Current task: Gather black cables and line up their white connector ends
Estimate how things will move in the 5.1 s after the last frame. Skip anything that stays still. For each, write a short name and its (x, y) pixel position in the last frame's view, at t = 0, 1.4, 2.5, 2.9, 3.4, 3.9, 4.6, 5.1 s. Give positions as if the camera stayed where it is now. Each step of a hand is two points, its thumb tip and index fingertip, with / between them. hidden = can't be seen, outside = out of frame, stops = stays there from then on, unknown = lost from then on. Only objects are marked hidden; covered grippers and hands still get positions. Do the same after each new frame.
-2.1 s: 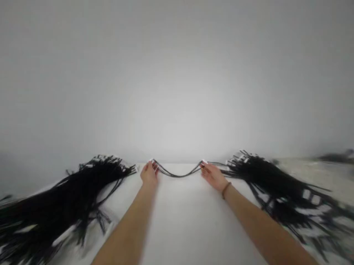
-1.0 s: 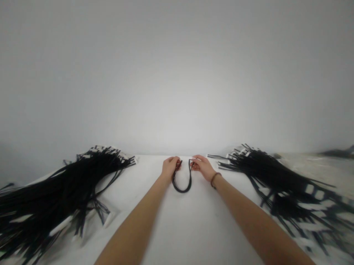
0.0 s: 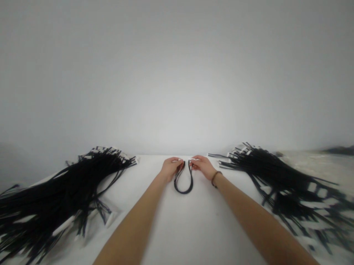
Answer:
black cable with white connectors: (184, 192) (185, 200) (185, 200) (185, 200) (185, 200) (186, 201) (186, 202) (171, 203)
left hand: (184, 161)/(182, 161) (181, 166)/(180, 164) (181, 165)/(180, 164) (181, 166)/(180, 164) (181, 166)/(181, 164) (181, 166)/(181, 163) (181, 163)/(180, 164) (183, 163)/(178, 168)
right hand: (191, 161)/(191, 160) (188, 165)/(186, 164) (189, 166)/(187, 164) (189, 166)/(187, 163) (189, 166)/(186, 163) (189, 166)/(187, 163) (189, 166)/(186, 164) (181, 166)/(179, 164)

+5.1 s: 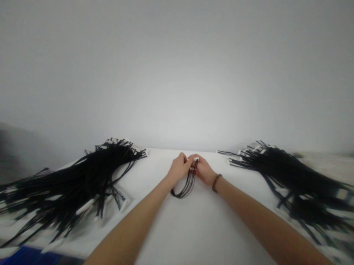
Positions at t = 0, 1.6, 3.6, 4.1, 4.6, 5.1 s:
black cable with white connectors: hidden (205, 185) (210, 208) (214, 219) (194, 179) (193, 162)
left hand: (193, 158)/(187, 162) (136, 169)/(129, 164) (162, 230)/(159, 221) (203, 171)/(201, 177) (188, 148)/(190, 152) (194, 139)/(195, 140)
right hand: (190, 160)/(189, 158) (232, 155)/(231, 158) (233, 162)/(234, 166) (232, 166)/(231, 171) (205, 152)/(205, 153) (200, 140)/(199, 141)

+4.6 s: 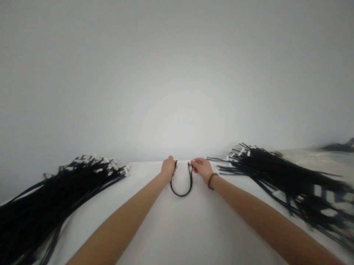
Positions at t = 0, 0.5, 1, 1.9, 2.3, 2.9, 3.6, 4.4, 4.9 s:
black cable with white connectors: (181, 195) (181, 174) (182, 176) (184, 177) (184, 177) (184, 177) (196, 182) (187, 191) (187, 194)
left hand: (173, 160)/(176, 164) (180, 149)/(182, 150) (182, 151)/(181, 150) (183, 152)/(180, 151) (183, 152)/(180, 151) (182, 152)/(180, 151) (187, 156)/(189, 156) (183, 156)/(183, 156) (183, 158)/(183, 156)
right hand: (191, 162)/(192, 164) (186, 150)/(186, 150) (188, 151)/(188, 151) (188, 152)/(188, 152) (188, 152)/(187, 151) (188, 152)/(187, 151) (190, 151)/(190, 153) (187, 153)/(185, 154) (186, 153)/(185, 155)

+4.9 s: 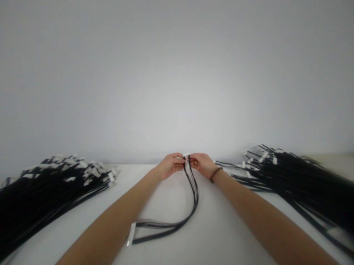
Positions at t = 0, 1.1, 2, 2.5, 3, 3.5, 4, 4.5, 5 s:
black cable with white connectors: (189, 216) (189, 217) (189, 213) (189, 214) (198, 208) (188, 188) (160, 155) (158, 153) (149, 176)
left hand: (185, 162)/(185, 159) (184, 156)/(188, 156) (187, 161)/(188, 157) (186, 160)/(187, 158) (185, 161)/(188, 157) (170, 137)/(173, 139) (126, 126)/(129, 127) (122, 124)/(124, 126) (128, 115)/(131, 121)
right hand: (190, 156)/(188, 159) (189, 162)/(190, 159) (189, 161)/(189, 159) (187, 165)/(186, 160) (186, 166)/(184, 165) (185, 177)/(184, 175) (182, 185)/(181, 183) (177, 183)/(176, 181) (157, 235)/(156, 229)

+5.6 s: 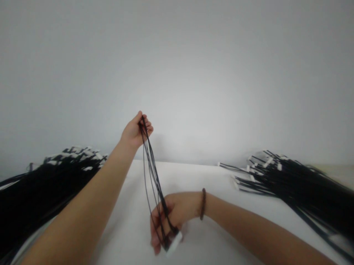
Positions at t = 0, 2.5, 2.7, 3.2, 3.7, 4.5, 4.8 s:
black cable with white connectors: hidden hidden hidden hidden hidden (229, 168) (196, 186)
left hand: (142, 112)/(144, 117) (218, 210)/(217, 202) (204, 219)/(206, 224) (202, 213)/(202, 213) (203, 215)/(207, 212) (203, 157)/(209, 167) (184, 146)/(189, 152)
right hand: (158, 247)/(157, 245) (312, 188)/(316, 192) (316, 178)/(320, 182) (285, 190)/(286, 191) (277, 173)/(280, 177) (229, 127)/(229, 129) (187, 157)/(187, 160)

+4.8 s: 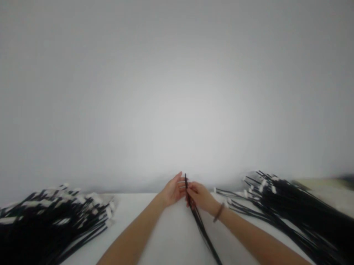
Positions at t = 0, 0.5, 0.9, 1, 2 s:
black cable with white connectors: (199, 222) (203, 229) (204, 229) (203, 228) (206, 217)
left hand: (182, 173)/(188, 180) (186, 177)/(190, 181) (182, 174)/(186, 179) (182, 175)/(186, 179) (188, 181)/(191, 179)
right hand: (187, 187)/(187, 190) outside outside outside (172, 257)/(179, 245)

